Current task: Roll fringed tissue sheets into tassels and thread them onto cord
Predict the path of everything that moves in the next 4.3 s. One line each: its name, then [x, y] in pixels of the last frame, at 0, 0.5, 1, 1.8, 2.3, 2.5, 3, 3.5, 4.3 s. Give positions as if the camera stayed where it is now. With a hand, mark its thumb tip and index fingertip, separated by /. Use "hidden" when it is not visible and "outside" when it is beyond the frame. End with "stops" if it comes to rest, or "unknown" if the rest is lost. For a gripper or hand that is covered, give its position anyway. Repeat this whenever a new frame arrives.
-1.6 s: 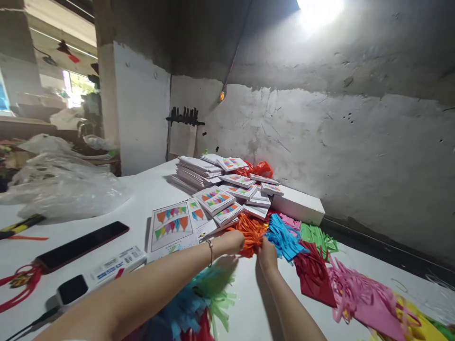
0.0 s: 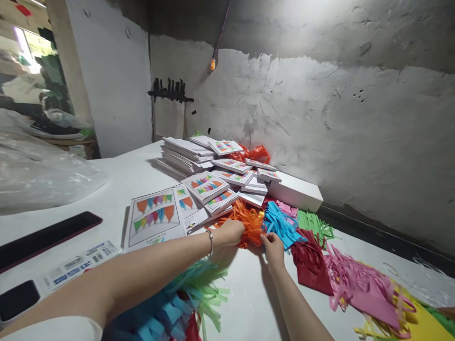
orange fringed tissue sheet: [252, 232] [257, 228] [264, 232] outside hidden hidden hidden hidden hidden
left hand: [247, 237]/[247, 231] [262, 239]/[261, 233] [241, 194]/[238, 192] outside unknown
right hand: [261, 233]/[262, 232] [262, 231]/[264, 230] [301, 239]/[304, 238] outside/[350, 329] unknown

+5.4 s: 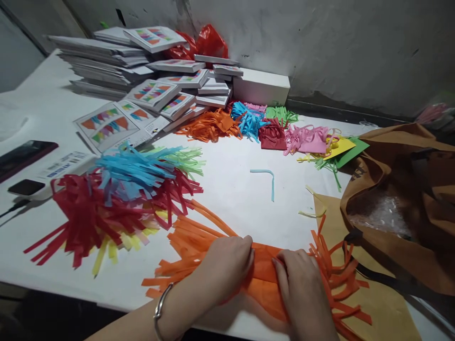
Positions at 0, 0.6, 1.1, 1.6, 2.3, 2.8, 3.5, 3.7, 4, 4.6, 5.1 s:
left hand: [246, 249]/[244, 260] [221, 236]/[232, 235] [246, 277]/[251, 273] [243, 289]/[253, 280] [249, 271]/[255, 273] [243, 283]/[254, 269] [240, 278]/[255, 272] [239, 273]/[256, 273] [240, 274]/[256, 273] [240, 271]/[255, 273] [249, 279]/[255, 276]
right hand: [280, 256]/[277, 268] [278, 286]/[263, 276] [286, 275]/[279, 261] [356, 296]/[352, 271] [357, 292]/[350, 273] [354, 295]/[352, 287] [413, 339]/[413, 307] [363, 315]/[371, 298] [366, 307]/[359, 290] [425, 331]/[382, 291] [290, 292]/[275, 271]

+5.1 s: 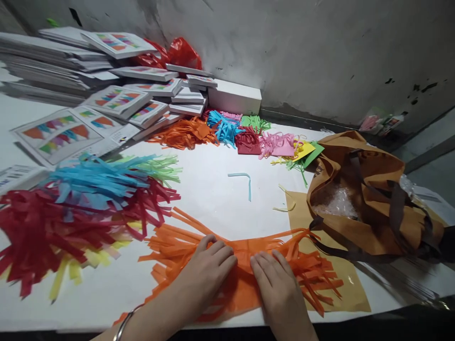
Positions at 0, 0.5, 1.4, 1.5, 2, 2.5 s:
left hand: [229, 274]/[234, 270] [230, 276]/[225, 283] [224, 253]/[222, 260] [230, 256]/[229, 258] [230, 267]/[224, 275] [226, 280]/[226, 265]
right hand: [263, 275]/[251, 261] [261, 283]/[250, 278] [253, 270]/[242, 267] [251, 266]/[242, 269] [259, 271]/[251, 271] [258, 263]/[252, 263]

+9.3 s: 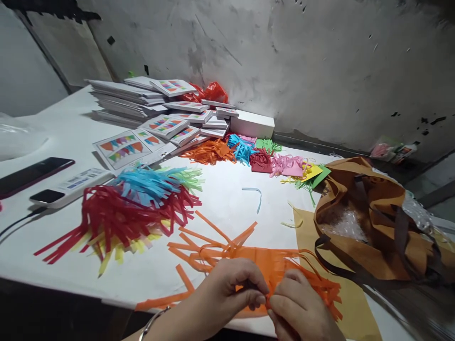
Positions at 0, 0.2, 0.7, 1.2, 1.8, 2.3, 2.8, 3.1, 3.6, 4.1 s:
orange fringed tissue sheet: [269, 300] [268, 298] [264, 290] [257, 287] [166, 199] stops
orange fringed tissue sheet: [259, 265] [259, 265] [259, 265] [259, 265] [254, 277] [249, 274] [242, 263] [243, 263] [236, 263] [232, 260]
left hand: [262, 297]/[267, 300] [265, 298]/[268, 300] [247, 286]/[262, 288] [236, 274]/[250, 280] [185, 235]/[192, 214] [229, 290]/[244, 298] [218, 272]/[229, 243] [222, 271]/[231, 279] [219, 258]/[222, 265] [216, 253]/[222, 252]
right hand: [274, 301]/[270, 314] [275, 295]/[271, 312] [270, 289]/[263, 297] [263, 286]/[257, 285] [257, 309]/[255, 289] [265, 304]/[254, 295] [256, 283]/[252, 284] [256, 279]/[254, 282] [250, 257]/[252, 270] [250, 281]/[239, 276]

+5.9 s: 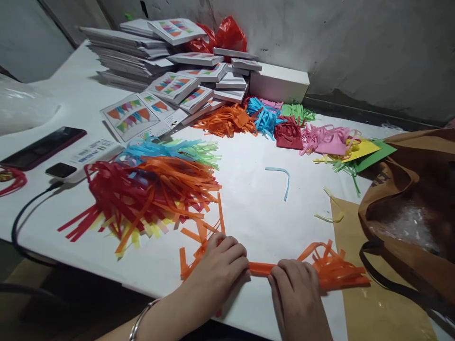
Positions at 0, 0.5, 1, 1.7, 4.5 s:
left hand: [251, 264]/[248, 272] [244, 255]/[245, 263] [250, 263]/[250, 271] [245, 258]/[244, 272] [413, 243]/[407, 250]
right hand: [276, 277]/[269, 276] [285, 263]/[279, 265] [264, 270]/[256, 274] [280, 266]/[276, 275] unknown

